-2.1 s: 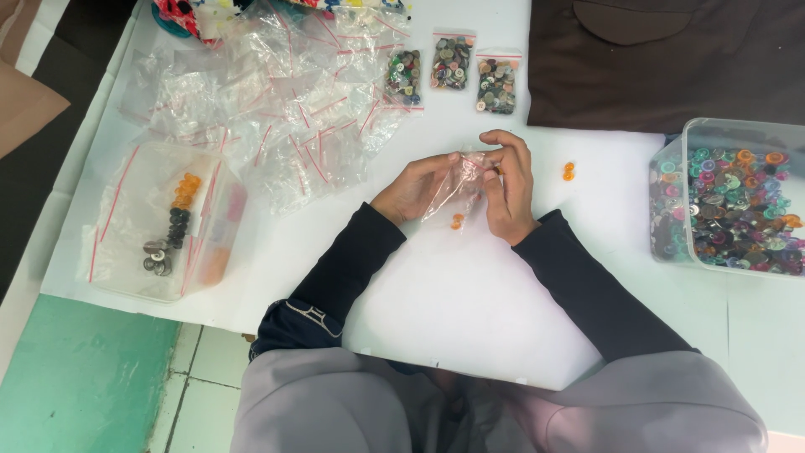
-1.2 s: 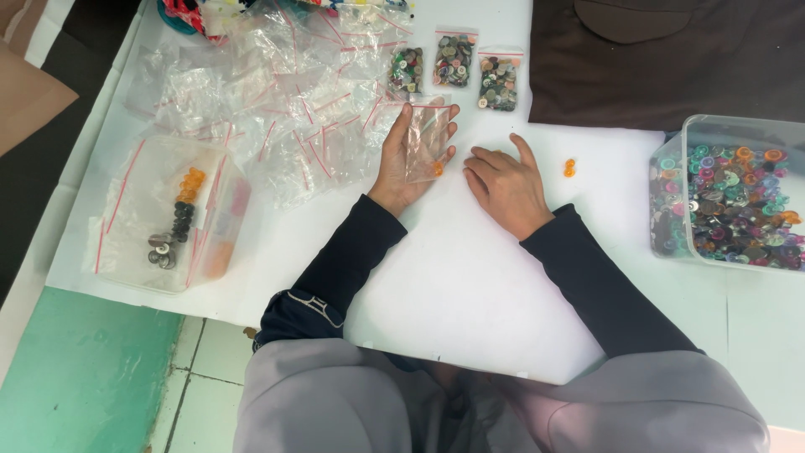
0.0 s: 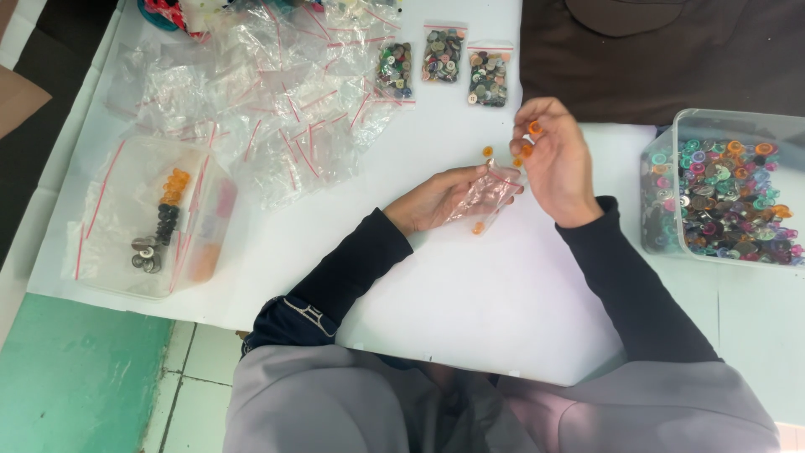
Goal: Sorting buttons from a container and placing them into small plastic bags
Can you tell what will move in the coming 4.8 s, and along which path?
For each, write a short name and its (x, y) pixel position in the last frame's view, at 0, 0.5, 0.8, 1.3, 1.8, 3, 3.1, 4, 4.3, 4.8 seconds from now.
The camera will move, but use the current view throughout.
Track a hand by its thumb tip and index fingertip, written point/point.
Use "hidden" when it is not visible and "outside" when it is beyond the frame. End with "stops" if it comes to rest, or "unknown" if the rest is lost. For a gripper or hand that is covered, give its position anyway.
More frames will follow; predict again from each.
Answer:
small clear zip bag with orange buttons: (484, 198) (477, 190) (444, 152) (438, 147) (458, 161) (464, 160) (469, 164) (463, 157) (472, 170) (472, 171)
pair of orange buttons: (488, 152) (488, 152) (488, 152) (488, 152) (488, 152) (504, 115) (502, 116) hidden hidden hidden
pair of orange buttons: (517, 161) (517, 161) (517, 161) (517, 161) (517, 161) (517, 161) (517, 161) (505, 150) (499, 123) hidden
orange button: (535, 128) (474, 111) (470, 113) (465, 116) hidden hidden hidden hidden hidden hidden
left hand: (488, 167)/(515, 178) (483, 158)/(500, 166) (423, 111)/(453, 111) (414, 110)/(445, 103) (441, 128)/(476, 123) (446, 133)/(477, 120) (452, 142)/(482, 127) (442, 124)/(471, 114) (463, 143)/(490, 133) (459, 141)/(487, 130)
right hand: (541, 118)/(526, 114) (515, 156)/(493, 132) (521, 136)/(507, 118) (463, 149)/(462, 124) (489, 108)/(493, 98) (501, 121)/(496, 106) (499, 125)/(495, 106) (506, 156)/(501, 149) (498, 132)/(490, 119) (556, 150)/(558, 131)

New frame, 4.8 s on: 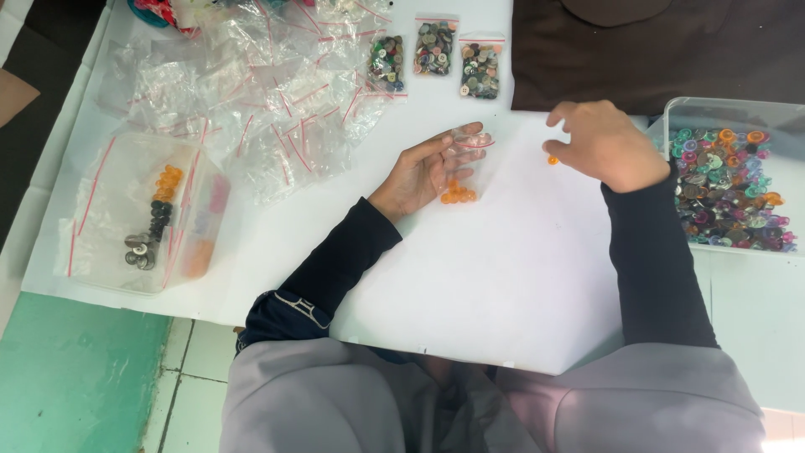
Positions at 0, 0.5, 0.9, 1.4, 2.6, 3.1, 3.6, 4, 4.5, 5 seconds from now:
small clear zip bag with orange buttons: (464, 167) (464, 168) (465, 171) (447, 150) (465, 130) (473, 120) (475, 123) (481, 119) stops
pair of orange buttons: (553, 159) (509, 110) (473, 135) hidden hidden hidden hidden hidden hidden hidden
left hand: (450, 138)/(479, 125) (449, 138)/(480, 127) (450, 140)/(477, 130) (415, 117)/(448, 105) (463, 140)/(464, 136) (475, 154)/(472, 131) (477, 159)/(475, 137) (471, 150)/(466, 125) (470, 152)/(465, 130) (463, 144)/(466, 125)
right hand: (548, 145)/(550, 126) (507, 118)/(505, 101) (491, 130)/(468, 128) (467, 145)/(470, 110) (472, 153)/(468, 143) (477, 149)/(472, 143) (477, 153)/(475, 144) (490, 132)/(482, 133) (496, 133)/(481, 121) (484, 146)/(480, 134)

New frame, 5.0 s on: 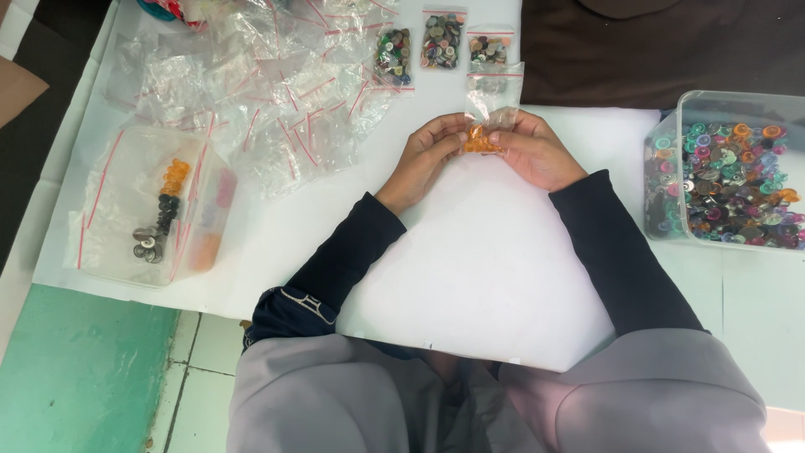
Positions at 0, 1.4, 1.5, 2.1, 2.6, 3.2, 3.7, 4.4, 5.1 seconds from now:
small clear zip bag with orange buttons: (491, 111) (495, 104) (495, 104) (481, 116) (487, 114) (484, 114) (482, 123) (481, 120) (465, 125)
left hand: (468, 137)/(471, 117) (478, 149)/(475, 127) (478, 150)/(472, 125) (469, 150)/(469, 130) (475, 153)/(472, 129) (476, 148)/(477, 135) (477, 148)/(476, 137) (468, 150)/(471, 142) (467, 156)/(452, 170)
right hand: (489, 138)/(485, 126) (480, 151)/(480, 130) (482, 150)/(481, 131) (480, 151)/(475, 142) (482, 143)/(479, 137) (482, 142)/(481, 143) (477, 152)/(478, 144) (476, 147)/(473, 138) (468, 156)/(464, 147)

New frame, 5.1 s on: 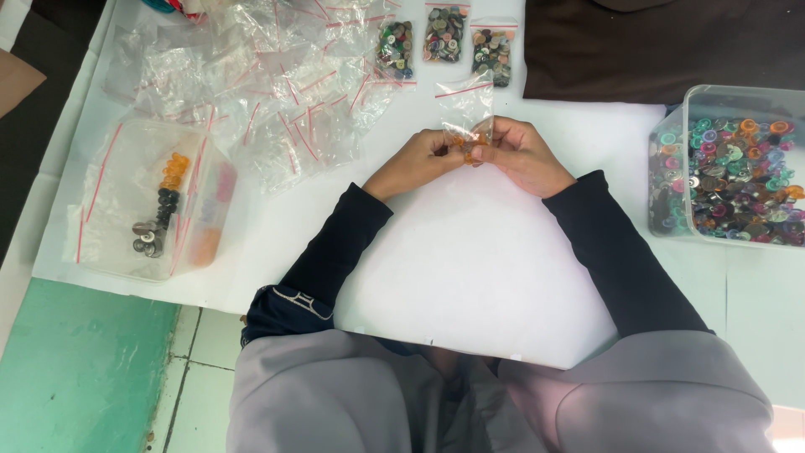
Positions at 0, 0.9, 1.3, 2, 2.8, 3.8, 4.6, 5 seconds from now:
left hand: (469, 153)/(454, 167) (460, 130)/(464, 133) (461, 131)/(463, 130) (471, 134)/(473, 131) (473, 140)/(473, 138) (467, 133)/(468, 125) (474, 150)/(469, 139) (474, 151)/(472, 137)
right hand: (471, 152)/(467, 143) (489, 132)/(483, 128) (485, 133)/(478, 127) (474, 152)/(473, 128) (478, 155)/(469, 135) (479, 133)/(470, 124) (479, 133)/(468, 133) (484, 132)/(473, 137)

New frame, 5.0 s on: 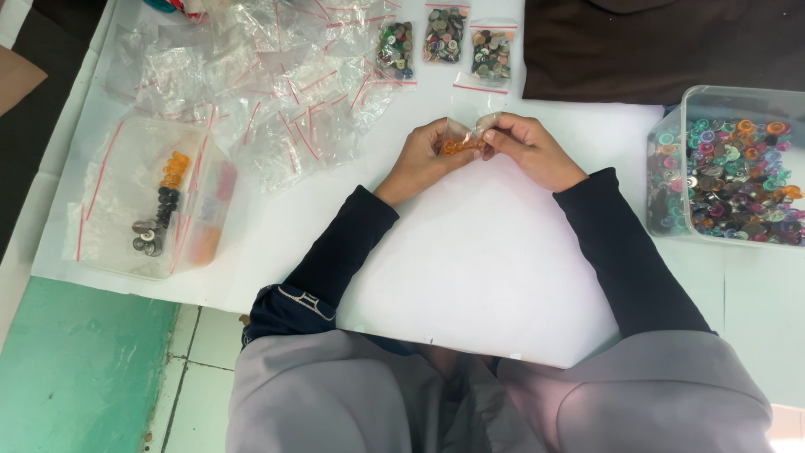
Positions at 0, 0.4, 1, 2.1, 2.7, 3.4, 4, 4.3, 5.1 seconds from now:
left hand: (475, 153)/(472, 140) (479, 155)/(473, 138) (471, 133)/(468, 140) (473, 141)/(473, 128) (473, 135)/(470, 119) (474, 140)/(469, 122) (474, 139)/(471, 119) (476, 136)/(472, 119) (466, 133)/(470, 113)
right hand: (484, 135)/(474, 140) (481, 141)/(481, 130) (485, 138)/(484, 122) (479, 142)/(475, 134) (484, 131)/(478, 131) (478, 133)/(476, 136) (479, 143)/(479, 128) (481, 143)/(482, 129) (493, 131)/(487, 127)

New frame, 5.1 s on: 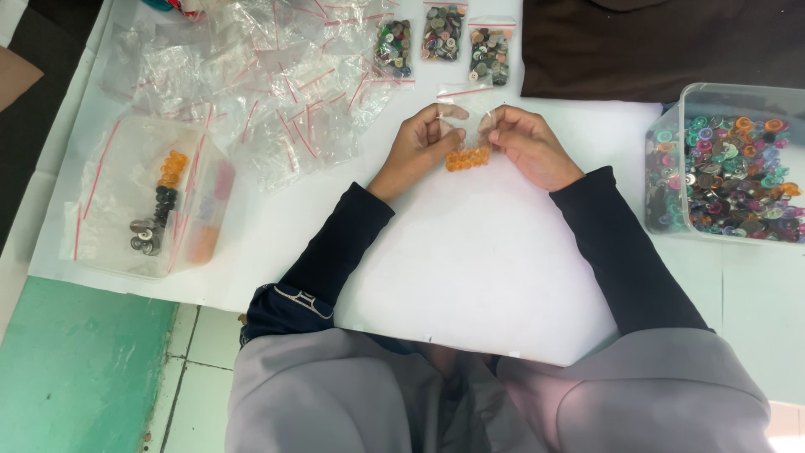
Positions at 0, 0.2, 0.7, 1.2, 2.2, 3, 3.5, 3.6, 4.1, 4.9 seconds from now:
small clear zip bag with orange buttons: (467, 128) (468, 151) (466, 162) (466, 162) (476, 161) (477, 164) (477, 170) (478, 170) (477, 164) (477, 162)
left hand: (461, 136)/(465, 115) (461, 157)/(467, 140) (454, 129)/(454, 145) (455, 122)/(455, 150) (462, 132)/(462, 136) (463, 136)/(460, 140) (471, 143)/(469, 148) (473, 144)/(468, 148) (469, 138)/(468, 135) (464, 133)/(460, 139)
right hand: (489, 133)/(483, 129) (485, 131)/(480, 127) (484, 137)/(483, 139) (487, 134)/(496, 140) (484, 128)/(486, 133) (481, 135)/(490, 141) (475, 148)/(482, 150) (475, 147)/(484, 151) (483, 130)/(487, 139) (485, 130)/(489, 137)

